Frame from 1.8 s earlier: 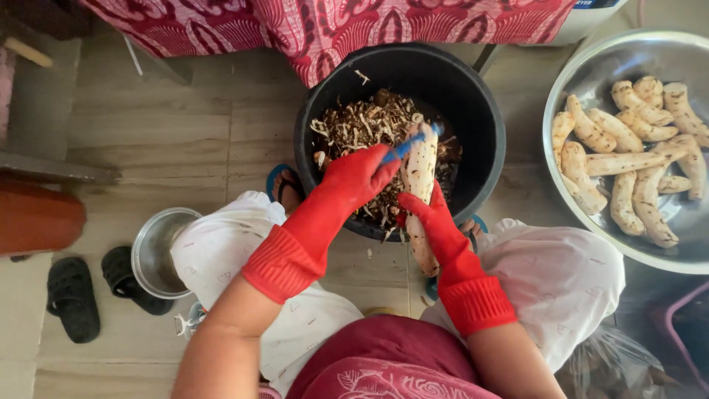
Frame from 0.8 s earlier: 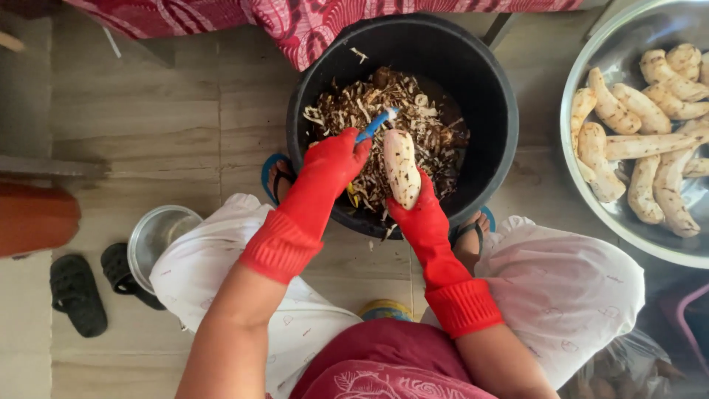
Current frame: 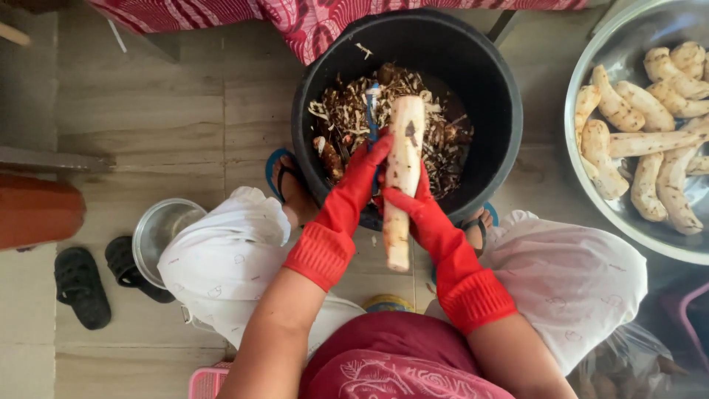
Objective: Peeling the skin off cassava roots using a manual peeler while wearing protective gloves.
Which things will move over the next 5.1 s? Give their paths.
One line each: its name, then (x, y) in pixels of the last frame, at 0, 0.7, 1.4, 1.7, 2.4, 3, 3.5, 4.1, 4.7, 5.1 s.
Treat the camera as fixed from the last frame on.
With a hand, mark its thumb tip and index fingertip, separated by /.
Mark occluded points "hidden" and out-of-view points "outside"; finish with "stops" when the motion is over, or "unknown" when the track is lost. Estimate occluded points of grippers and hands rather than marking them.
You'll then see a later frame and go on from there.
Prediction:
long peeled cassava root: (402, 177) (426, 197) (415, 196) (421, 194) (428, 194) (430, 193) (436, 204) (436, 193) (436, 180) (440, 176)
blue peeler: (372, 113) (395, 158) (366, 120) (404, 178) (382, 137) (373, 125) (384, 134) (397, 168) stops
yellow-handled knife: (350, 184) (350, 184) (350, 184) (350, 184) hidden hidden hidden hidden hidden (366, 193)
left hand: (392, 136)/(391, 140) (383, 178)/(382, 167) (367, 141)/(358, 136) (388, 190)/(387, 173) (377, 163)/(373, 155) (374, 149)/(369, 141) (383, 159)/(383, 152) (367, 175)/(355, 167) (360, 166)/(349, 167) (371, 181)/(360, 184)
right hand: (387, 188)/(415, 152) (429, 179)/(407, 189) (429, 177)/(403, 197) (431, 175)/(405, 192) (440, 175)/(414, 192) (449, 173)/(427, 193) (430, 172)/(424, 165) (449, 185)/(427, 187) (422, 189)/(446, 169) (419, 190)/(458, 163)

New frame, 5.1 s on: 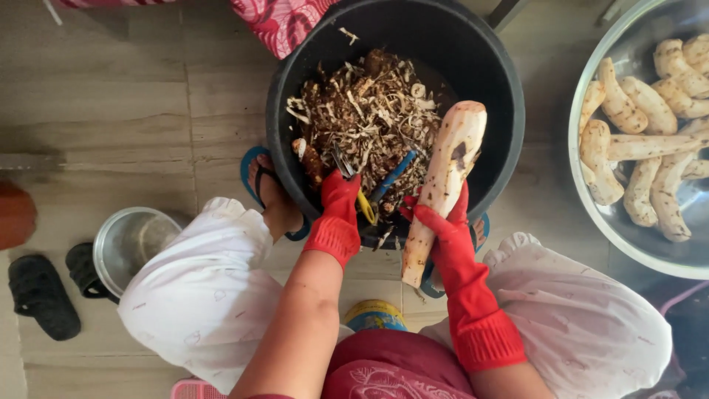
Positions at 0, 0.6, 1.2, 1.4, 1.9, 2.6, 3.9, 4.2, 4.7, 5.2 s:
long peeled cassava root: (441, 191) (458, 219) (465, 247) (464, 246) (471, 266) (467, 269) (429, 242) (427, 241) (420, 236) (429, 226)
yellow-handled knife: (354, 188) (408, 114) (372, 155) (375, 156) (376, 160) (379, 152) (356, 149) (370, 144) (358, 106) (367, 195)
left hand: (360, 174)/(348, 175) (400, 133)/(396, 112) (381, 152)/(398, 142) (402, 143)/(392, 126) (385, 151)/(403, 136) (382, 146)/(398, 134) (371, 136)/(379, 117) (370, 138)/(379, 120) (363, 114)/(364, 95) (373, 189)/(387, 161)
right hand: (418, 209)/(460, 173) (419, 204)/(459, 154) (417, 225)/(448, 162) (419, 222)/(445, 163) (419, 231)/(445, 183) (418, 229)/(443, 190) (389, 225)/(444, 153) (396, 221)/(448, 156) (387, 225)/(429, 156) (393, 215)/(441, 159)

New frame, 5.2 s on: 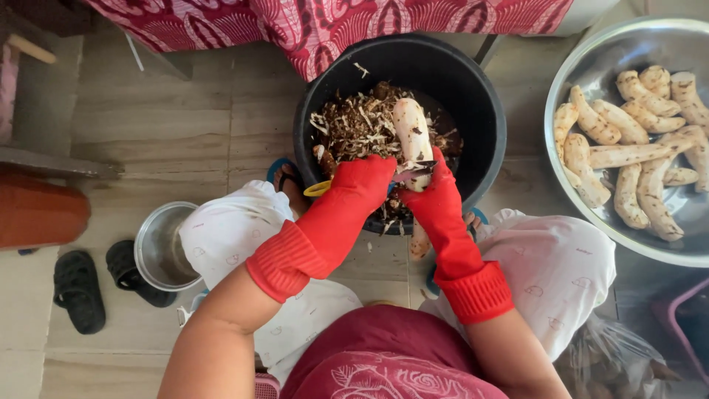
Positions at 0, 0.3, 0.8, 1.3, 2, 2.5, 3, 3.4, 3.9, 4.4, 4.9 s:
long peeled cassava root: (418, 175) (414, 177) (415, 181) (481, 172) (579, 147) stops
yellow-handled knife: (373, 178) (372, 174) (365, 159) (355, 194) (361, 203) (368, 166) (348, 183) (351, 186) (360, 198) (374, 191) (374, 203)
left hand: (379, 180)/(390, 160) (383, 165)/(386, 143) (378, 155)/(381, 144) (369, 188)/(359, 186) (371, 194)/(357, 194) (375, 164)/(376, 164) (344, 172)/(348, 169) (350, 175)/(352, 174) (365, 187)/(347, 181) (379, 185)/(376, 180) (381, 199)/(376, 195)
right hand: (393, 188)/(430, 146) (401, 188)/(437, 148) (393, 189)/(431, 148) (478, 165)/(482, 159) (509, 151)/(522, 152) (434, 169)/(457, 164) (392, 228)/(409, 216) (391, 219)/(390, 217) (417, 190)/(433, 180) (394, 226)/(399, 211) (394, 227)/(398, 210)

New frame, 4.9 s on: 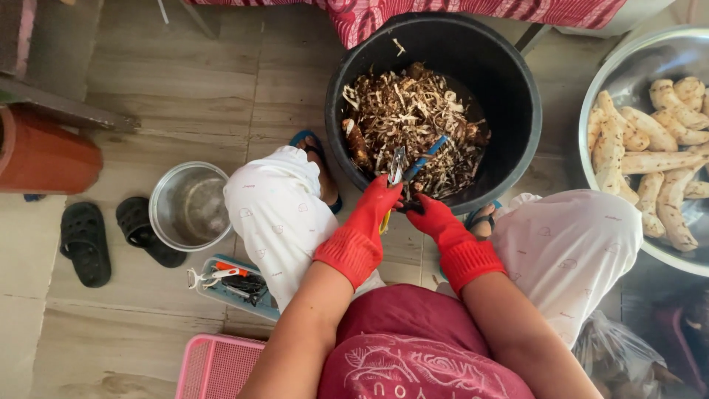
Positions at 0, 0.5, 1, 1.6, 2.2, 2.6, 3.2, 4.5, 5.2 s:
yellow-handled knife: (392, 188) (393, 194) (391, 200) (397, 191) (405, 198) (405, 196) (411, 185) (399, 53) (447, 50)
brown unpeeled cassava root: hidden hidden (465, 144) (454, 149) (436, 139) (437, 143) (467, 105) (468, 121) (477, 133)
left hand: (400, 185)/(393, 181) (405, 189)/(396, 187) (402, 196)/(394, 194) (406, 191)/(399, 194) (415, 194)/(409, 196) (416, 191)/(407, 195) (424, 177)/(413, 178) (406, 56)/(407, 9) (466, 114)/outside
right hand: (408, 214)/(413, 198) (406, 216)/(412, 198) (442, 175)/(454, 170) (458, 142)/(469, 150) (439, 133)/(443, 136) (441, 130)/(438, 142) (469, 124)/(492, 108) (484, 179)/(461, 165) (486, 186)/(462, 169)

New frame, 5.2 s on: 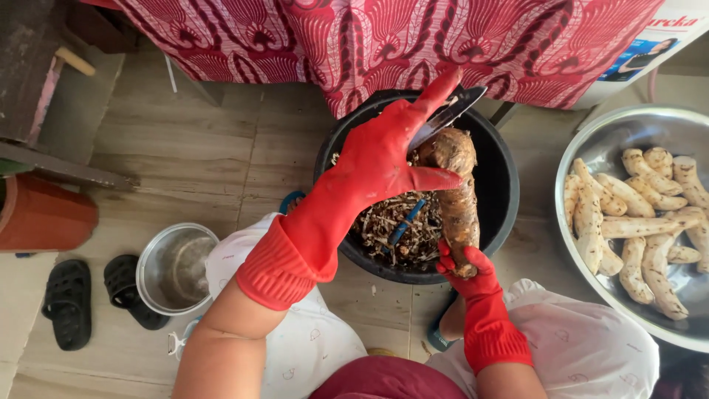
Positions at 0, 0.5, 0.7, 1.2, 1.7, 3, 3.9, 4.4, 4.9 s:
yellow-handled knife: (421, 133) (441, 174) (417, 176) (399, 159) (401, 157) (410, 143) (409, 189) (391, 181) (439, 202)
brown unpeeled cassava root: (458, 199) (459, 224) (451, 224) (448, 209) (449, 204) (432, 210) (444, 199) (456, 195) (500, 151)
left hand: (442, 189)/(452, 76) (456, 231)/(472, 135) (439, 220)/(450, 128) (426, 171)/(415, 110) (417, 159)/(415, 120) (457, 160)/(439, 80) (419, 143)/(409, 120) (400, 151)/(390, 134) (442, 205)/(449, 166)
right hand: (469, 252)/(445, 233) (455, 262)/(447, 230) (446, 261)/(438, 232) (436, 252)/(448, 222) (439, 248)/(457, 225) (434, 261)/(428, 241) (435, 246)/(442, 230) (456, 244)/(429, 239) (513, 190)/(469, 177)

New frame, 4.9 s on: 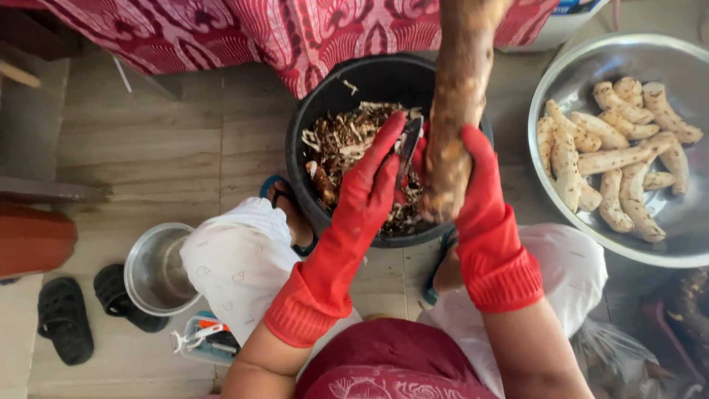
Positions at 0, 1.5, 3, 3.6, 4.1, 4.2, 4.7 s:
blue peeler: (383, 185) (383, 185) (383, 185) (391, 184) (374, 183) (365, 171) (391, 174)
yellow-handled knife: (401, 161) (416, 171) (343, 196) stops
brown unpeeled cassava root: (460, 100) (438, 144) (428, 183) (427, 203) (426, 201) (417, 201) (399, 207)
left hand: (399, 161)/(400, 120) (440, 196)/(431, 145) (345, 180)/(332, 176) (387, 223)/(378, 220) (377, 220)/(367, 217) (369, 211)/(361, 208) (378, 214)/(375, 215)
right hand: (477, 138)/(434, 131) (442, 154)/(427, 162) (431, 188)/(420, 203) (423, 211)/(441, 215) (421, 210)/(438, 213) (414, 210)/(430, 211) (397, 216)/(415, 214)

